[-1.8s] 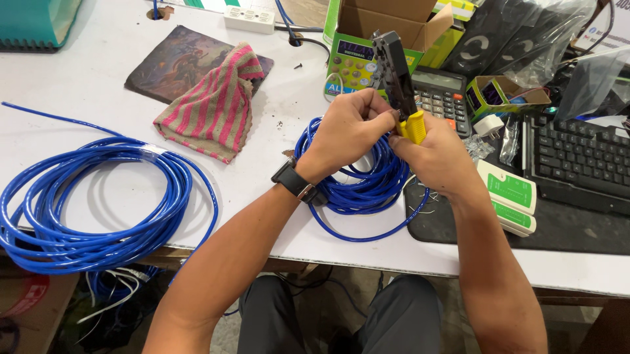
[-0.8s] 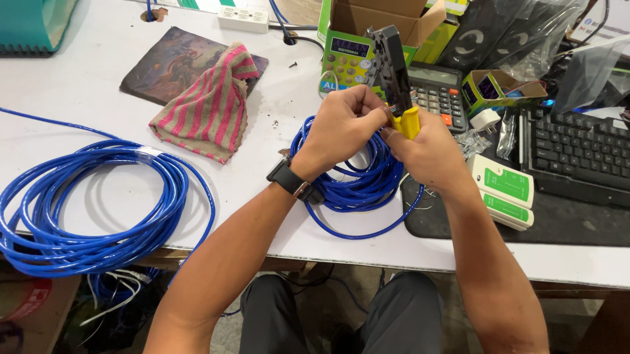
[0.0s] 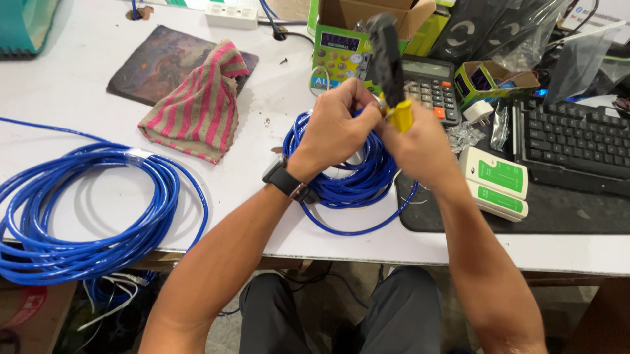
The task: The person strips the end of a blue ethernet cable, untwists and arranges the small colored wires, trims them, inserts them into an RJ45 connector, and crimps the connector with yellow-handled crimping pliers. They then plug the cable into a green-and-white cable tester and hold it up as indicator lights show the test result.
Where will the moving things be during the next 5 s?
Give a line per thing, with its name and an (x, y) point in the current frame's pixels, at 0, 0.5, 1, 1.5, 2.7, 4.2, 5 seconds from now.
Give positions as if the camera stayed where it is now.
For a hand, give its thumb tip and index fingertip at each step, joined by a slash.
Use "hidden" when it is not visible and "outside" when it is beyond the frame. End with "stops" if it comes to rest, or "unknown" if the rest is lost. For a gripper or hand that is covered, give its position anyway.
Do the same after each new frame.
yellow-handled crimping pliers: (394, 84) (416, 113) (393, 138) stops
left hand: (375, 107)/(368, 110) (373, 102)/(368, 108) (373, 105)/(369, 108) (375, 102)/(370, 107) (393, 119)/(382, 122) (392, 123)/(383, 126) (391, 125)/(378, 100)
right hand: (377, 122)/(377, 114) (410, 150)/(412, 111) (419, 111)/(419, 102) (414, 135)/(408, 126) (419, 107)/(410, 98) (417, 121)/(407, 105) (409, 125)/(403, 111)

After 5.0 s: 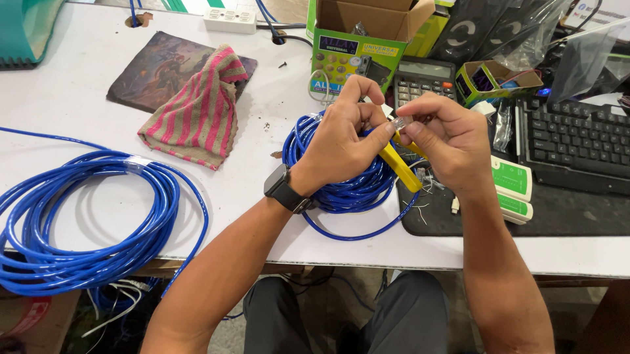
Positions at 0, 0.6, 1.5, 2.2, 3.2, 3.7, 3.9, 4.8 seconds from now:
yellow-handled crimping pliers: (394, 151) (394, 151) (394, 151) (394, 151) (396, 134) (373, 109) stops
clear RJ45 connector: (403, 122) (401, 124) (393, 124) (387, 119) (390, 112) (387, 104) (382, 100) (372, 86)
left hand: (391, 127)/(378, 103) (390, 134)/(381, 103) (377, 128)/(376, 100) (373, 102)/(384, 113) (381, 103)/(387, 111) (377, 94)/(385, 99) (369, 92)/(380, 94) (359, 74)/(369, 83)
right hand: (409, 127)/(403, 113) (407, 128)/(400, 117) (401, 128)/(395, 112) (395, 121)/(386, 107) (389, 156)/(397, 118) (390, 116)/(394, 108) (389, 115)/(388, 109) (376, 124)/(369, 128)

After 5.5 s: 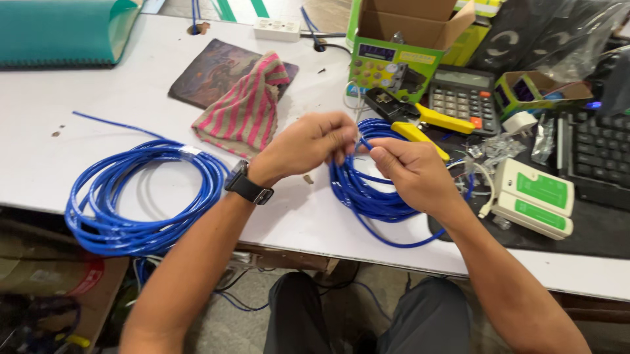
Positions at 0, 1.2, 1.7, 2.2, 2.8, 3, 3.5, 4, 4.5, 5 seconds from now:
coiled blue ethernet cable: (382, 177) (403, 180) (399, 179) (390, 179) (396, 180) (398, 180) (398, 185) stops
clear RJ45 connector: (357, 136) (364, 169) (367, 168) (410, 146) (408, 178) (409, 178) (385, 148) (384, 154) (365, 152) (371, 155)
left hand: (350, 133)/(353, 144) (351, 176)/(354, 172) (354, 174)/(360, 170) (404, 156)/(415, 131) (392, 175)/(417, 162) (394, 176)/(418, 163) (380, 151)/(392, 137) (366, 153)/(388, 145) (361, 158)/(362, 150) (365, 158)/(371, 158)
right hand: (374, 152)/(363, 148) (381, 176)/(374, 173) (377, 170)/(373, 169) (396, 156)/(393, 143) (396, 173)/(391, 166) (396, 172)/(391, 166) (400, 157)/(400, 147) (395, 162)/(398, 151) (379, 165)/(381, 154) (392, 169)/(376, 168)

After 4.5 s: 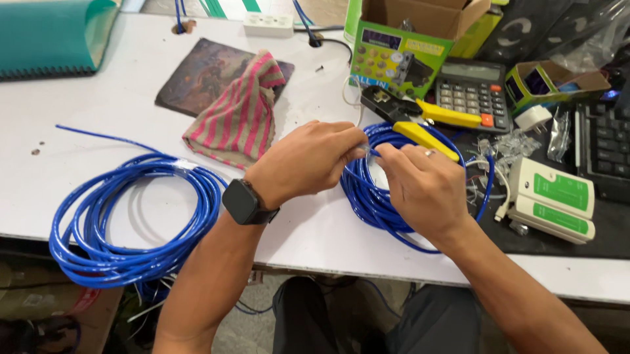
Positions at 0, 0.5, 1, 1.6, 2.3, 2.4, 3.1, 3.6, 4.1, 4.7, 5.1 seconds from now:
yellow-handled crimping pliers: (408, 115) (408, 115) (408, 115) (408, 115) (408, 115) (408, 115) (408, 115) (408, 115) (408, 115) (399, 98) (410, 101)
coiled blue ethernet cable: (396, 183) (398, 183) (404, 181) (403, 179) (400, 172) (400, 173) (398, 173) (398, 172) (390, 172) (384, 163) (381, 163)
clear RJ45 connector: (364, 148) (370, 151) (377, 161) (380, 166) (385, 143) (385, 146) (385, 150) (399, 170) (392, 130) (449, 151) (448, 160)
left hand: (360, 155)/(362, 147) (364, 155)/(371, 155) (357, 168)/(368, 162) (364, 176)/(371, 171) (379, 148)/(388, 134) (377, 146)/(387, 136) (377, 150)/(385, 141) (393, 179)/(402, 161) (391, 159)/(394, 124) (448, 159)/(462, 150) (432, 165)/(445, 164)
right hand: (380, 161)/(382, 151) (393, 164)/(376, 164) (389, 164)/(384, 161) (396, 168)/(390, 170) (394, 149)/(396, 144) (394, 151)/(396, 146) (392, 156)/(395, 151) (402, 165)/(397, 160) (405, 145)/(409, 139) (408, 125)/(402, 80) (403, 127)/(413, 82)

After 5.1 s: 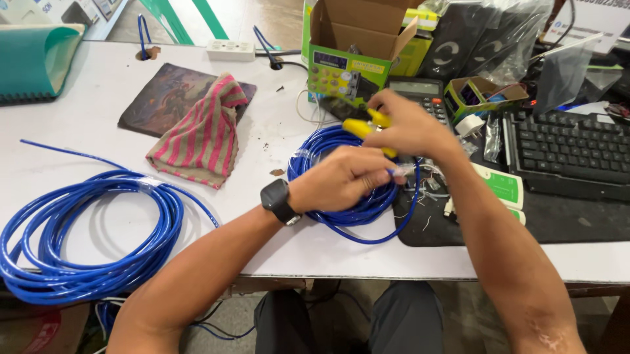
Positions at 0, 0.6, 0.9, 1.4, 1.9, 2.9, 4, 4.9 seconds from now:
yellow-handled crimping pliers: (366, 120) (407, 117) (384, 131) (377, 130) (366, 145) (360, 151) (373, 141) (367, 147)
coiled blue ethernet cable: (345, 177) (337, 169) (335, 169) (326, 161) (323, 163) (322, 167) (324, 166) (312, 164)
clear RJ45 connector: (403, 171) (347, 96) hidden hidden hidden hidden hidden hidden
left hand: (389, 176)/(401, 174) (342, 112)/(350, 105) (343, 117)/(349, 103) (334, 112)/(339, 99) (334, 117)/(340, 109) (331, 119)/(340, 111) (339, 120)/(343, 136) (327, 132)/(329, 133)
right hand: (367, 144)/(372, 103) (408, 161)/(413, 78) (392, 170)/(377, 114) (389, 171)/(367, 118) (369, 189)/(361, 123) (355, 200)/(348, 134) (381, 168)/(369, 121) (374, 178)/(352, 136)

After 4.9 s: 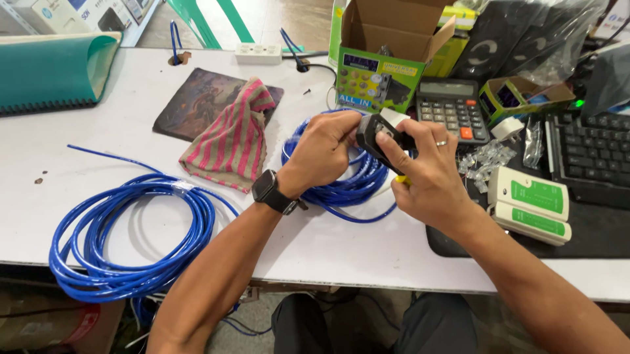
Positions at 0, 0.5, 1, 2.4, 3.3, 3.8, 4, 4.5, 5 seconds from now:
yellow-handled crimping pliers: (396, 149) (388, 144) (381, 154) (404, 133) (407, 134) (407, 132) (410, 134) (410, 138) (476, 107)
left hand: (353, 132)/(355, 134) (340, 114)/(359, 125) (351, 118)/(341, 140) (358, 123)/(357, 129) (358, 118)/(357, 135) (354, 124)/(365, 125) (347, 115)/(359, 138) (343, 111)/(359, 138) (354, 112)/(376, 111)
right hand: (400, 180)/(378, 137) (386, 172)/(363, 133) (373, 178)/(348, 150) (412, 148)/(420, 128) (418, 146)/(424, 129) (420, 147)/(420, 100) (425, 156)/(420, 100) (424, 152)/(429, 133) (437, 116)/(485, 59)

